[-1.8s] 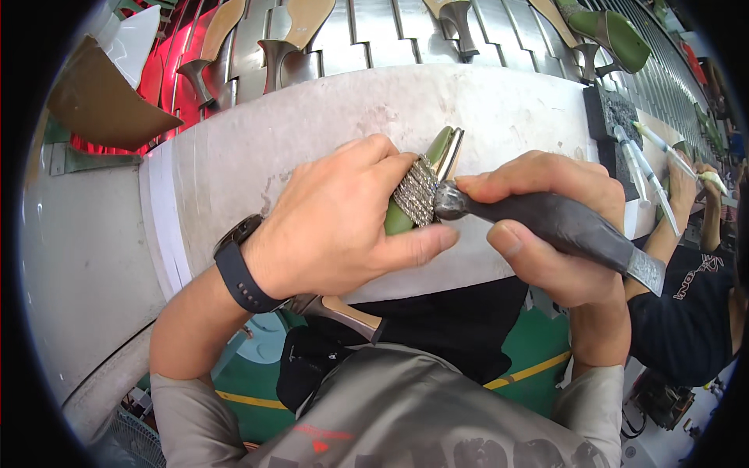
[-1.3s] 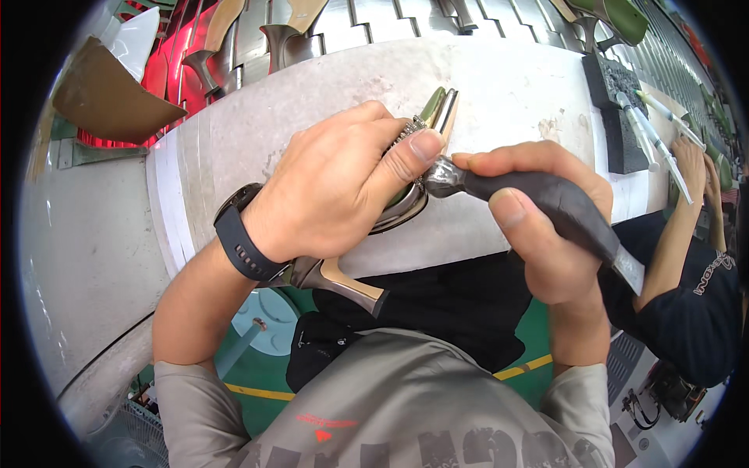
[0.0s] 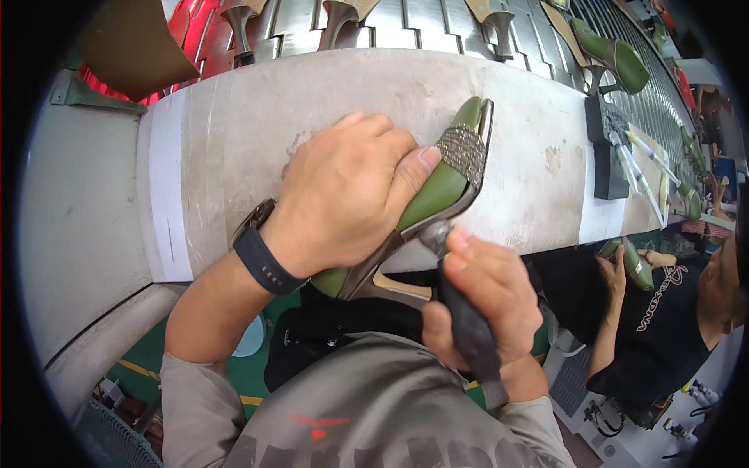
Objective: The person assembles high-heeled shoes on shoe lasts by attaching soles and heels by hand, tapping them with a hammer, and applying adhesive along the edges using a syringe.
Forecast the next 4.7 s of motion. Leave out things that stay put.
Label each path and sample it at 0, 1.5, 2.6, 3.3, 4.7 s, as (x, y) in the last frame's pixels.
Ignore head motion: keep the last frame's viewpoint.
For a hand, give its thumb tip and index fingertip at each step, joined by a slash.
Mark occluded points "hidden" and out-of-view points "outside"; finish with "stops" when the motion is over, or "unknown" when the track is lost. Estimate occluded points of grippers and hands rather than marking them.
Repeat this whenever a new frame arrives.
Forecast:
high-heeled sandal on green last: (410, 211) (447, 195) (455, 189) (563, 195) (377, 200)
cobbler's hammer: (468, 316) (576, 248) (586, 181) (644, 265) (480, 384)
left hand: (421, 150)/(401, 158) (443, 220)/(453, 116) (452, 220)/(466, 112) (576, 236)/(638, 107) (437, 273)/(427, 251)
right hand: (422, 293)/(453, 255) (573, 271)/(574, 209) (548, 177)/(542, 155) (635, 237)/(630, 193) (439, 376)/(460, 353)

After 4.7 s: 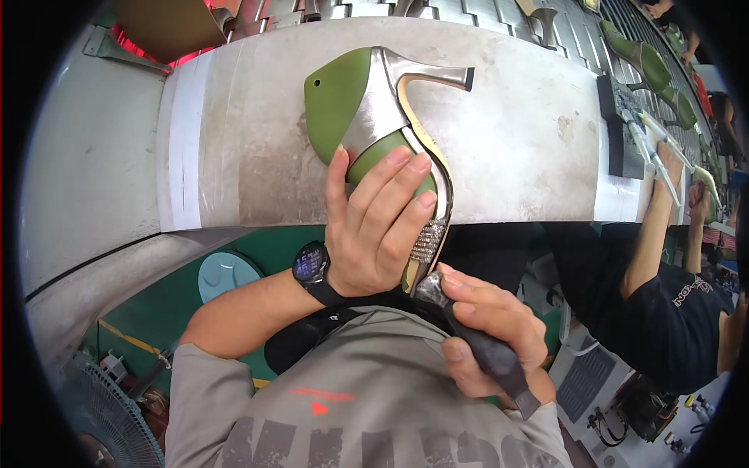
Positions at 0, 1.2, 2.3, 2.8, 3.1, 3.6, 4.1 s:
high-heeled sandal on green last: (380, 146) (387, 165) (389, 169) (386, 142) (378, 198) (362, 223) (363, 222)
cobbler's hammer: (480, 342) (518, 163) (525, 156) (556, 153) (558, 115) stops
left hand: (439, 229)/(426, 189) (436, 247)/(445, 233) (441, 253)/(447, 242) (431, 227)/(452, 208) (388, 261)/(352, 256) (363, 291)/(321, 270) (363, 297)/(324, 280)
right hand: (436, 336)/(458, 304) (457, 98)/(461, 117) (529, 59)/(503, 75) (514, 101)/(518, 93) (475, 264)/(480, 211) (340, 320)/(378, 233) (340, 321)/(376, 232)

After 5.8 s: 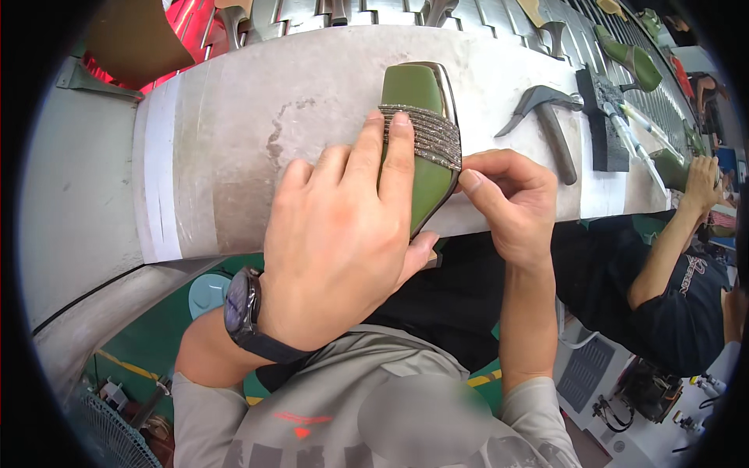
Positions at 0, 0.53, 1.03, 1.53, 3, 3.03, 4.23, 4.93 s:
high-heeled sandal on green last: (421, 175) (433, 170) (418, 191) stops
glue syringe with green tip: (638, 150) (638, 150) (638, 150) (643, 150) (656, 147) (656, 151) (490, 263) (483, 272)
left hand: (407, 235)/(401, 111) (413, 232)/(416, 107) (431, 228)/(392, 121) (424, 226)/(384, 121) (424, 225)/(379, 126) (423, 226)/(374, 126) (433, 238)/(382, 129) (436, 238)/(384, 127)
right hand: (463, 172)/(457, 160) (473, 170)/(468, 157) (623, 134)/(623, 118) (650, 165)/(632, 153) (666, 146)/(654, 138) (668, 150)/(657, 142) (466, 388)/(487, 293) (447, 375)/(475, 304)

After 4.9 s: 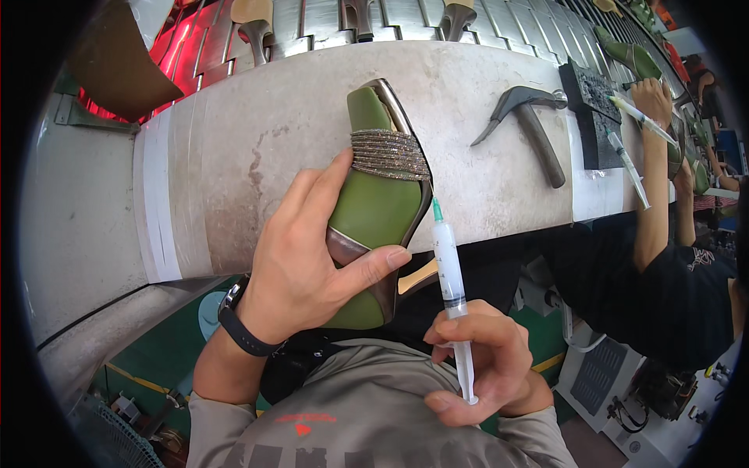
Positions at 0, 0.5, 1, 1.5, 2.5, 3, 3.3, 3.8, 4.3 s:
high-heeled sandal on green last: (378, 211) (377, 211) (387, 203) (376, 224) (387, 212) (386, 215) (388, 217) (397, 210) (345, 234)
glue syringe with green tip: (453, 287) (436, 304) (429, 333) (620, 149) (624, 138) stops
left hand: (403, 255)/(349, 150) (403, 257)/(349, 153) (407, 251)/(360, 144) (385, 250)/(343, 155) (401, 229)/(361, 151) (397, 226)/(360, 149) (394, 225)/(358, 148) (402, 229)/(365, 148) (289, 228)/(307, 172)
right hand: (420, 388)/(444, 319) (385, 404)/(422, 331) (385, 448)/(426, 353) (640, 151)/(621, 131) (415, 248)/(443, 213) (417, 242)/(441, 209) (443, 187)/(443, 174) (442, 174)/(445, 175) (434, 253)/(426, 173)

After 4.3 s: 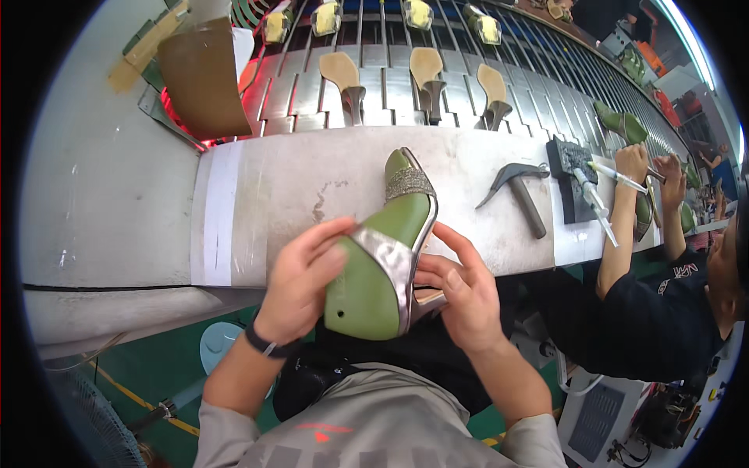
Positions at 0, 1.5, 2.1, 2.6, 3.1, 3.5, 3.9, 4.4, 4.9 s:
high-heeled sandal on green last: (386, 248) (275, 189) (209, 210) (161, 228) stops
tan sole with heel: (494, 94) (451, 133) (476, 141) (476, 132) (484, 131) (454, 179) (443, 173) (444, 180) (460, 302)
sandal upper on green last: (482, 26) (482, 26) (482, 26) (479, 21) (440, 32) (332, 213) (286, 243) (291, 160) (369, 228)
left hand: (344, 246)/(352, 215) (268, 217)/(271, 153) (349, 138)/(345, 78) (501, 42)/(472, 12) (428, 54)/(423, 12) (297, 275)/(272, 223) (236, 262)/(215, 213) (224, 101)/(274, 75) (344, 120)/(386, 85)
right hand: (440, 271)/(435, 223) (448, 136)/(447, 106) (463, 149)/(449, 143) (464, 183)/(461, 154) (451, 179)/(461, 140) (459, 215)/(481, 176) (441, 180)/(445, 215) (449, 238)/(465, 213) (448, 314)/(432, 303)

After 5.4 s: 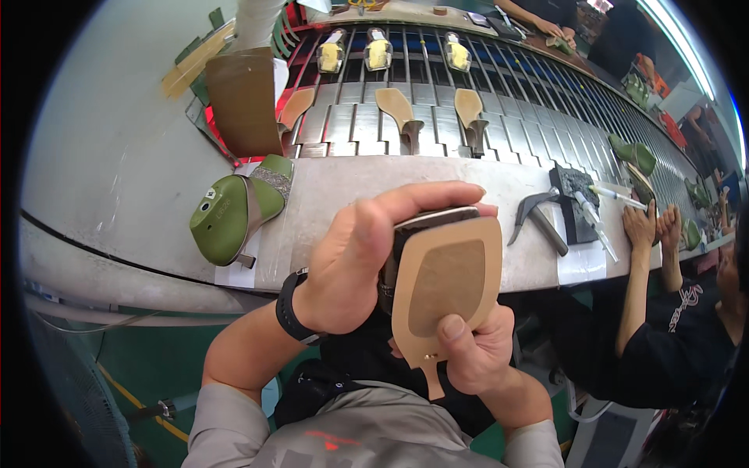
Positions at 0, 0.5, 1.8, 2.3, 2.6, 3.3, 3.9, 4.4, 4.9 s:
tan sole with heel: (445, 298) (428, 300) (488, 240) (469, 260) (393, 328) (317, 307) (376, 279) (387, 276) (376, 277)
sandal upper on green last: (404, 246) (381, 249) (432, 231) (424, 220) (363, 253) (346, 257) (389, 230) stops
left hand: (400, 208)/(464, 180) (429, 334)/(458, 211) (454, 128)/(498, 125) (435, 223)/(468, 162) (340, 295)/(378, 254) (315, 262)/(311, 236) (360, 271)/(361, 252) (371, 268)/(374, 254) (354, 289)/(338, 233)
right hand: (440, 319)/(409, 316) (417, 327)/(401, 325) (499, 215)/(458, 230) (489, 250)/(450, 250) (399, 340)/(399, 350) (343, 324)/(356, 321) (391, 279)/(401, 278) (404, 277)/(418, 272) (402, 270)/(418, 265)

